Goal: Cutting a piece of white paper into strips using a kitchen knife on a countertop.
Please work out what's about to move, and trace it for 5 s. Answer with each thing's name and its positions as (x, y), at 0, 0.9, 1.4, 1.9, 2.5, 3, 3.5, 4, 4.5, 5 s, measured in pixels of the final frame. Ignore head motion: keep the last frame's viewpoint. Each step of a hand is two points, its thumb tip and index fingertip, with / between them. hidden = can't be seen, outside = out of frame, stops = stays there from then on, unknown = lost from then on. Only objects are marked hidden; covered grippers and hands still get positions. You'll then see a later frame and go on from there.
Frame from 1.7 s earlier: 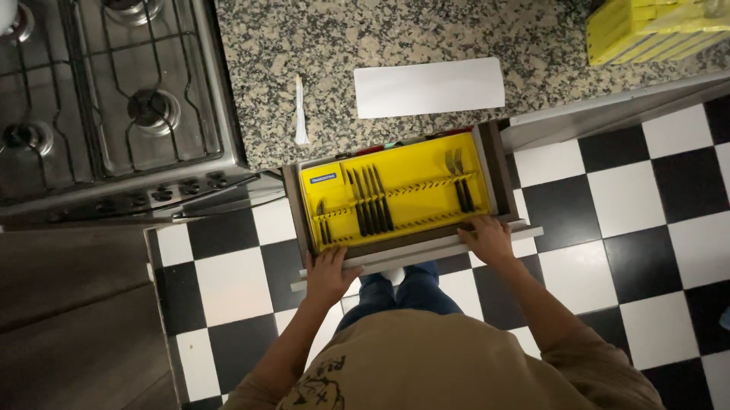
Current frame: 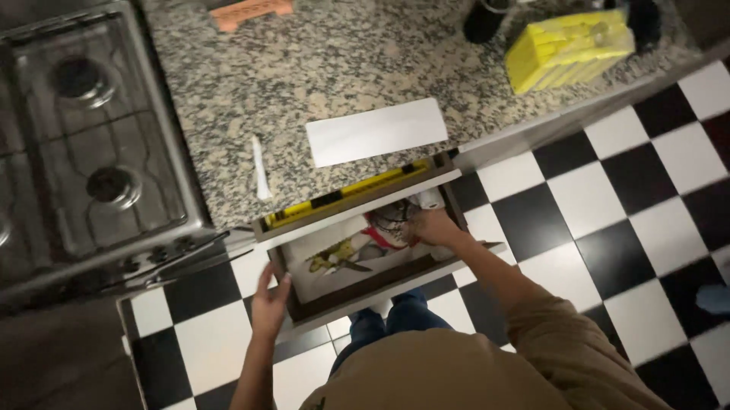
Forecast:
wooden drawer with utensils and red strainer: (365, 256) (310, 282) (310, 282) hidden hidden hidden hidden hidden hidden hidden
left hand: (288, 280)/(270, 264) outside outside outside outside outside outside outside outside outside
right hand: (410, 219)/(415, 216) (369, 224)/(366, 211) outside unknown

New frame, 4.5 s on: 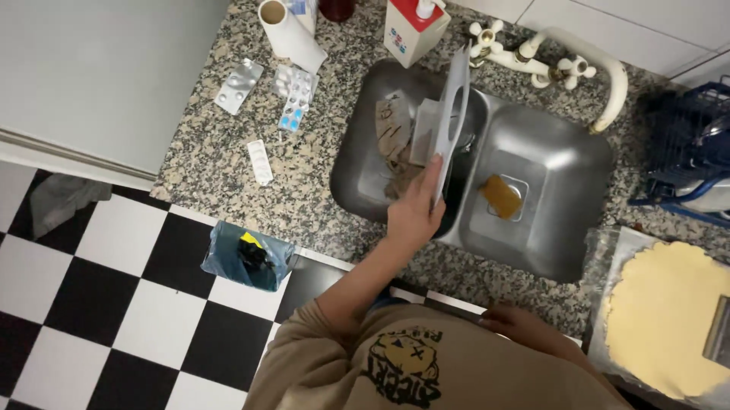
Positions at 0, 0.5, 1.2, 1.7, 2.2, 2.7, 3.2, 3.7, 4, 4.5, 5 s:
white tray with pink flower: (448, 128) (409, 130) (371, 131) (376, 127) stops
large kitchen knife: hidden hidden hidden hidden hidden hidden (436, 184) (463, 186) (484, 209) (478, 191) (463, 186)
left hand: (439, 201)/(433, 160) (390, 178)/(374, 144) (340, 163)/(303, 141) (451, 186)/(442, 185) (459, 177)/(448, 170) (454, 174)/(445, 170) (430, 178)/(427, 180) (448, 191)/(447, 199) (471, 212)/(467, 221) (458, 212)/(457, 221) (439, 193)/(439, 197)
right hand: (485, 322)/(487, 324) (484, 323)/(485, 326) (485, 322)/(486, 323) (496, 329)/(495, 325) (508, 345)/(499, 334) (506, 335)/(502, 328) (504, 329)/(504, 322) (505, 302)/(501, 306) (500, 253)/(485, 252) (468, 215)/(462, 220) (501, 203)/(504, 182)

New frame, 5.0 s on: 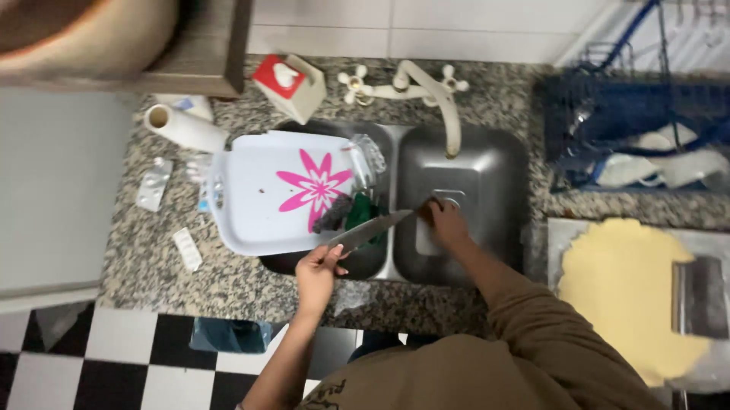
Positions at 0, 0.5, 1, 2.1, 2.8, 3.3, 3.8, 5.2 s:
large kitchen knife: (363, 233) (402, 226) (385, 212) (384, 235) (353, 235) (355, 237) (356, 238) outside
yellow-brown sponge: (431, 212) (416, 218) (451, 227) (405, 221) (433, 230) stops
left hand: (338, 247)/(343, 250) (389, 233)/(386, 236) (348, 218)/(354, 225) (367, 235)/(362, 236) (317, 239)/(316, 235) unknown
right hand: (435, 224)/(432, 203) (418, 225)/(423, 187) (450, 232)/(454, 222) (414, 233)/(416, 214) (442, 246)/(452, 220) outside outside outside

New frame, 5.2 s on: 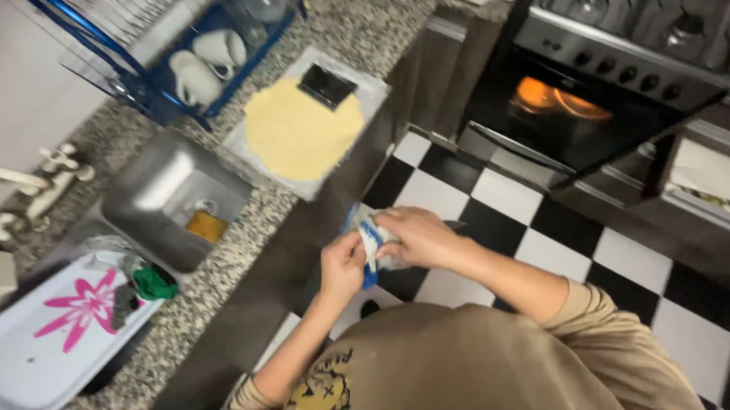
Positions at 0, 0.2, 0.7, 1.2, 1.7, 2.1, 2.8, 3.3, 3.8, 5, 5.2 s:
large kitchen knife: (447, 225) hidden hidden hidden (550, 256) (525, 216) (535, 240) (545, 216) (536, 202) (547, 230) (514, 254)
blue and white dish towel: (371, 241) (421, 259) (536, 280) (563, 281) (593, 278) (594, 251) (598, 244) (569, 273) (566, 254) (487, 262) (484, 236)
left hand: (363, 244)/(366, 242) (410, 249)/(412, 245) (517, 262)/(514, 260) (546, 262)/(540, 260) (521, 256)/(518, 255) (480, 238)/(482, 239) (519, 266)/(518, 270) (517, 265)/(516, 270) (513, 259)/(515, 267) (428, 240)/(444, 225) (455, 226)/(463, 215)
right hand: (376, 252)/(375, 222) (429, 255)/(428, 237) (548, 266)/(541, 256) (563, 274)/(564, 253) (603, 261)/(598, 249) (616, 242)/(603, 229) (610, 200)/(599, 197) (569, 229)/(565, 222) (536, 249)/(530, 244) (570, 264)/(553, 260) (545, 285)/(538, 282)

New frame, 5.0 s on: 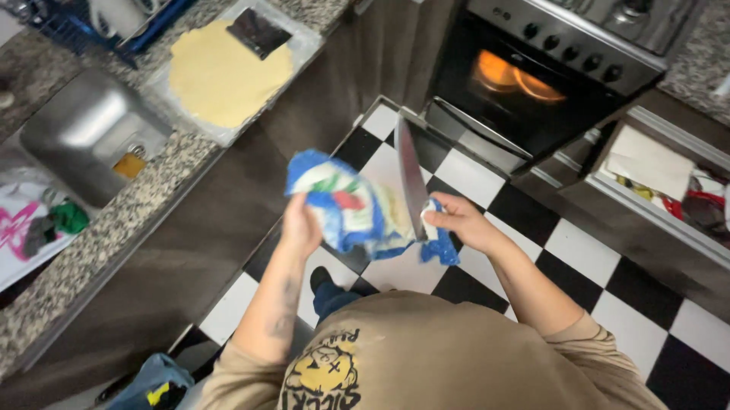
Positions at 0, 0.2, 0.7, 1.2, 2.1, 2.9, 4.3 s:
large kitchen knife: (411, 182) (383, 205) (399, 185) (389, 207) (398, 91) outside (459, 61)
blue and white dish towel: (356, 211) (356, 186) (364, 201) (377, 185) (393, 139) outside outside
left hand: (302, 185)/(327, 173) (331, 174)/(347, 165) (347, 179)/(352, 163) (371, 171)/(372, 159) (395, 148)/(397, 136) outside (457, 61)/(449, 72)
right hand: (425, 215)/(416, 213) (404, 236)/(403, 235) (413, 221)/(412, 219) (406, 232)/(407, 231) (408, 133)/(406, 135) outside (470, 82)/(459, 95)

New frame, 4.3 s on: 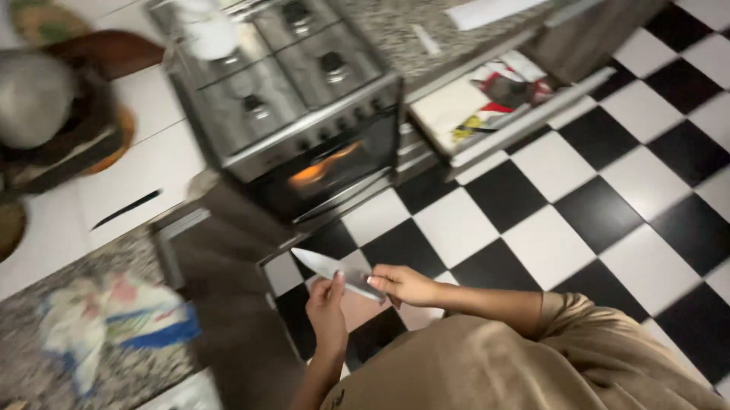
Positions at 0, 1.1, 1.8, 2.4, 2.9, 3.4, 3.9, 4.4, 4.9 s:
wooden drawer with utensils and red strainer: (488, 105) (484, 104) (467, 91) hidden hidden hidden hidden hidden hidden
large kitchen knife: (340, 274) (650, 53) outside outside outside outside outside outside outside
left hand: (339, 276)/(343, 287) (513, 157)/(497, 146) (463, 92)/(444, 94) (455, 91)/(435, 98) outside (526, 4)/outside outside outside outside
right hand: (371, 279)/(374, 290) (661, 66)/(651, 75) outside/(610, 1) outside outside outside outside outside outside

